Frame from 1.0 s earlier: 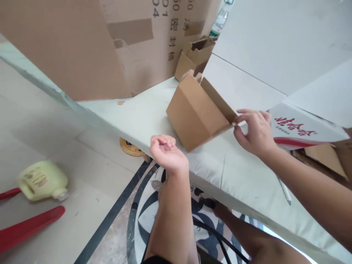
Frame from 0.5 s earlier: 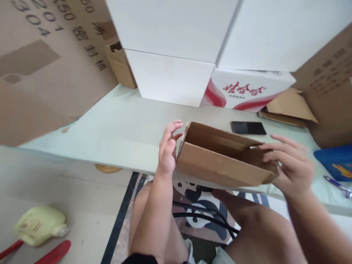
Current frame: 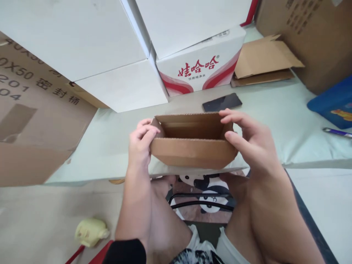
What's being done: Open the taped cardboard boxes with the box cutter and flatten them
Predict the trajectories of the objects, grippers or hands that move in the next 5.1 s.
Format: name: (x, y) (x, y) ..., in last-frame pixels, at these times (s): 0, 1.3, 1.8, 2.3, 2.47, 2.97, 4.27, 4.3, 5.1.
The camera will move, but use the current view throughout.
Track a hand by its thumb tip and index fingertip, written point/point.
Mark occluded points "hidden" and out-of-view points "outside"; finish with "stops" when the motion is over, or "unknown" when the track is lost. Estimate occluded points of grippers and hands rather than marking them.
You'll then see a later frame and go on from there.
small brown cardboard box with torn flap: (194, 141) (191, 140) (191, 142) (187, 143) (187, 146) (193, 158) (191, 146) (191, 146) (191, 141)
left hand: (158, 128)/(157, 134) (169, 142)/(150, 124) (164, 135)/(162, 136) (162, 135)/(159, 134) (161, 134)/(158, 133) (158, 150)/(166, 137) (161, 136)/(160, 140) (161, 136)/(160, 140) (169, 146)/(178, 145)
right hand: (223, 134)/(221, 126) (219, 134)/(227, 118) (215, 148)/(213, 145) (208, 168)/(209, 148) (205, 183)/(207, 151) (219, 139)/(215, 133) (220, 138)/(213, 123) (219, 137)/(212, 123) (228, 131)/(228, 124)

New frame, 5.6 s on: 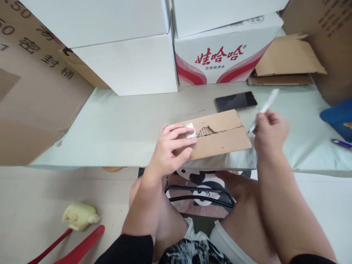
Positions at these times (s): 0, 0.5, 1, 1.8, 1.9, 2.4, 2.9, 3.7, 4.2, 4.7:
white pen-shaped box cutter: (264, 110) (254, 135) (247, 141) (251, 138) (245, 144) (236, 144) (233, 145) (236, 144) (236, 146) (240, 146)
left hand: (192, 148)/(199, 144) (198, 152)/(205, 150) stops
right hand: (257, 112)/(259, 115) (217, 135)/(220, 139) (219, 141)/(217, 137) (243, 130)/(234, 129) (226, 140)/(225, 138) (220, 144)/(214, 145) (219, 146)/(214, 147) (219, 146)/(215, 147) (219, 147)/(216, 147) (223, 147)/(220, 147)

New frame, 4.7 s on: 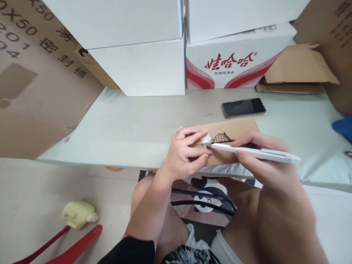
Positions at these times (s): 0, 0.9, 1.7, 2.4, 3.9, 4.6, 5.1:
left hand: (208, 155)/(212, 153) (208, 153)/(213, 153) (208, 153)/(212, 154) (207, 154)/(213, 153) (206, 152)/(212, 153) (178, 132)/(179, 139) (169, 137)/(189, 133)
right hand: (234, 152)/(231, 152) (236, 150)/(235, 151) (231, 153)/(229, 153) (234, 152)/(234, 155) (248, 138)/(254, 134) (282, 141)/(258, 140) (288, 148)/(257, 156)

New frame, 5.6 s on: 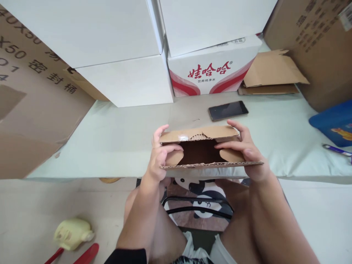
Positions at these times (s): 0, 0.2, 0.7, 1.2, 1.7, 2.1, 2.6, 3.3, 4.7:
left hand: (164, 152)/(181, 152) (162, 151)/(178, 151) (159, 151)/(170, 150) (152, 162)/(167, 151) (177, 167)/(170, 152) (177, 167)/(166, 154) stops
right hand: (243, 149)/(219, 149) (245, 148)/(223, 150) (255, 144)/(235, 147) (259, 142)/(239, 144) (256, 140)/(239, 143) (259, 141)/(237, 141) (259, 141)/(237, 139) stops

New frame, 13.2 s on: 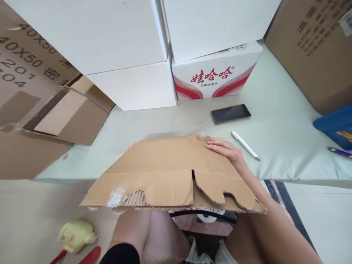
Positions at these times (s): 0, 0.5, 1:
small brown cardboard box with torn flap: (173, 175) (175, 169) (175, 149)
right hand: (211, 154)/(205, 148) (210, 166)/(205, 152) (213, 161)/(207, 153)

